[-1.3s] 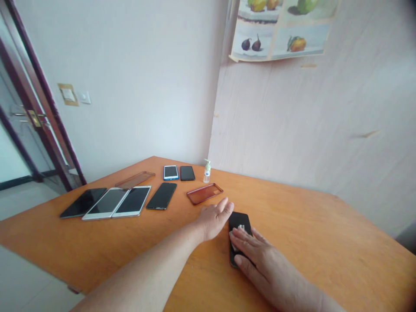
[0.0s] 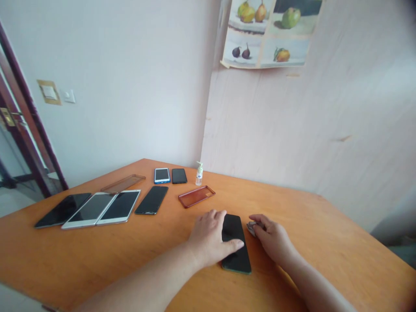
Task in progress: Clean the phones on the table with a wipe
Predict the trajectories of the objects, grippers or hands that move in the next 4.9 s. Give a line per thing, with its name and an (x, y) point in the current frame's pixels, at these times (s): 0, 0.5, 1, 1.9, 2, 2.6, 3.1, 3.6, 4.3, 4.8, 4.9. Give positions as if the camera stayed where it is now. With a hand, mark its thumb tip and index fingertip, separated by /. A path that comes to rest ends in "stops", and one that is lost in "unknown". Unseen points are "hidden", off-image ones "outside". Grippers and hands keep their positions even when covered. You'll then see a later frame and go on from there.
teal smartphone: (235, 242) (230, 236) (231, 236) (233, 229) (233, 229) (235, 225) (236, 222) (239, 224) stops
small crumpled wipe: (252, 227) (246, 228) (249, 225) (254, 230) (255, 229) (259, 225) (254, 229) (267, 212) (259, 215) (256, 218) (262, 216)
left hand: (241, 243)/(228, 214) (255, 275)/(235, 217) (246, 272)/(235, 221) (232, 233)/(231, 226) (233, 230)/(232, 231) (227, 232)/(222, 241) (229, 230)/(224, 240) (231, 230)/(227, 241) (234, 233)/(229, 244) stops
right hand: (253, 224)/(248, 219) (250, 224)/(243, 220) (252, 224)/(245, 217) (256, 214)/(252, 221) (256, 213)/(253, 221) (264, 219)/(259, 217) (259, 227)/(257, 232) (268, 209)/(264, 210) (259, 214)/(256, 215) (258, 217)/(253, 220) (263, 214)/(259, 218)

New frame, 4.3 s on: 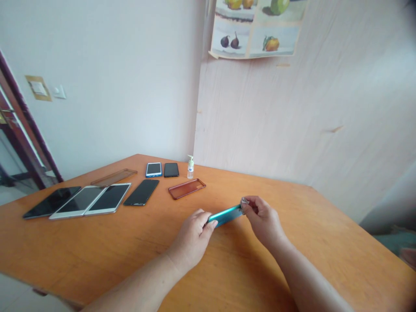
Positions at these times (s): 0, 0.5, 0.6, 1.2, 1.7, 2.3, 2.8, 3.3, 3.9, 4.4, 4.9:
small crumpled wipe: (244, 205) (240, 207) (247, 205) (247, 206) (242, 211) (243, 214) (241, 224) (239, 217) (252, 204) (250, 205) (238, 210)
left hand: (217, 221)/(213, 231) (217, 222)/(214, 231) (217, 222)/(215, 231) (217, 222)/(215, 232) (217, 223)/(215, 232) (218, 225)/(218, 232) (220, 229)/(221, 235) (219, 225)/(219, 233) (220, 223)/(219, 228) stops
right hand: (243, 203)/(241, 204) (241, 206)/(238, 209) (247, 203)/(244, 207) (247, 203)/(244, 207) (241, 207)/(238, 211) (241, 208)/(239, 214) (239, 209)/(239, 220) (240, 208)/(238, 219) (261, 195)/(259, 198) (256, 200)/(252, 202) (243, 209)/(239, 211)

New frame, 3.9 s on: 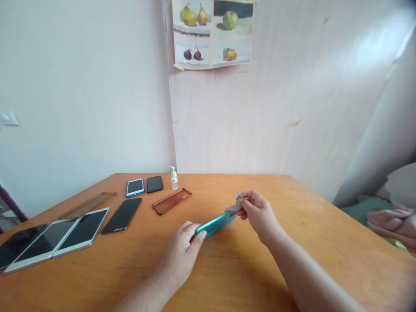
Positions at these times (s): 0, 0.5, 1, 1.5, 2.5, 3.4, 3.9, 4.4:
small crumpled wipe: (235, 205) (234, 207) (224, 214) (221, 214) (225, 213) (226, 212) (216, 221) (202, 229)
right hand: (242, 195)/(242, 198) (238, 201)/(236, 203) (228, 212)/(225, 215) (226, 212)/(225, 214) (227, 210)/(227, 217) (227, 210)/(228, 215) (219, 218)/(219, 221) (207, 228)/(205, 230)

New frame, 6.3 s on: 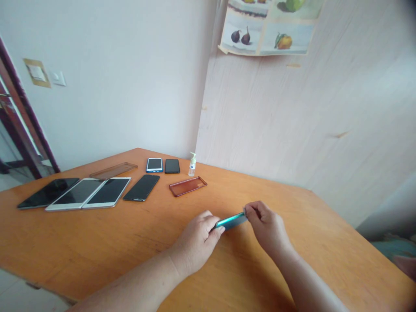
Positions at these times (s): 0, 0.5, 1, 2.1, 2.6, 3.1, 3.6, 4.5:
teal smartphone: (235, 220) (234, 219) (236, 218) (234, 221) (234, 221) (234, 220) (232, 218) (226, 216)
small crumpled wipe: (245, 211) (229, 218) (221, 224) (238, 216) (249, 209) (249, 207) (251, 204) (225, 206)
left hand: (222, 228)/(221, 237) (221, 227)/(219, 237) (221, 227)/(220, 237) (221, 228)/(220, 237) (223, 227)/(221, 236) (223, 224)/(217, 234) (218, 219)/(212, 229) (219, 216)/(213, 221)
right hand: (246, 208)/(245, 214) (233, 215)/(231, 219) (228, 220)/(224, 224) (240, 212)/(238, 217) (251, 206)/(249, 214) (252, 204)/(250, 211) (254, 204)/(247, 204) (231, 215)/(222, 208)

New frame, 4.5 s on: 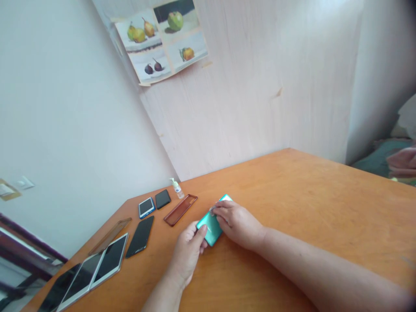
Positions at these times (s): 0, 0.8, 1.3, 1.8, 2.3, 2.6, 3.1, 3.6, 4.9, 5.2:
teal smartphone: (215, 221) (214, 218) (212, 218) (216, 220) (212, 225) (211, 228) (214, 233) stops
small crumpled wipe: (213, 211) (202, 218) (205, 220) (203, 222) (224, 208) (223, 208) (223, 210) (197, 244) (228, 215) (203, 245)
left hand: (208, 225)/(210, 231) (205, 225)/(207, 228) (205, 227)/(207, 228) (205, 228)/(209, 230) (216, 243)/(200, 219) (215, 244)/(203, 223) (219, 252)/(206, 235) (215, 253)/(198, 221) (214, 258)/(202, 223) (212, 255)/(204, 225)
right hand: (220, 217)/(212, 215) (213, 237)/(202, 222) (214, 241)/(204, 227) (213, 240)/(203, 226) (224, 215)/(222, 208) (224, 217)/(223, 208) (224, 220)/(223, 210) (208, 254)/(200, 241) (229, 235)/(228, 219) (217, 280)/(208, 247)

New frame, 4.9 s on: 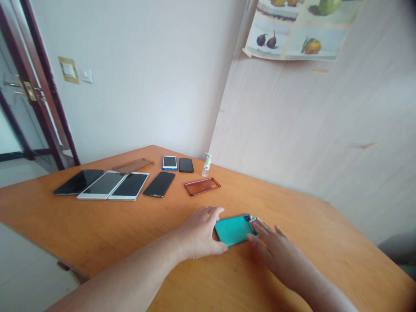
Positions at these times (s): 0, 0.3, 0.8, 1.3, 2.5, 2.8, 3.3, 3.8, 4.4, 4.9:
small crumpled wipe: (253, 222) (223, 232) (228, 238) (227, 237) (222, 229) (245, 216) (246, 214) (236, 214) (230, 219) (240, 221)
right hand: (247, 241)/(246, 224) (229, 274)/(224, 237) (232, 286)/(226, 245) (236, 274)/(229, 241) (231, 250)/(222, 229) (242, 233)/(239, 218) (243, 228)/(240, 215) (234, 234)/(233, 216) (231, 248)/(229, 223) (237, 248)/(237, 225)

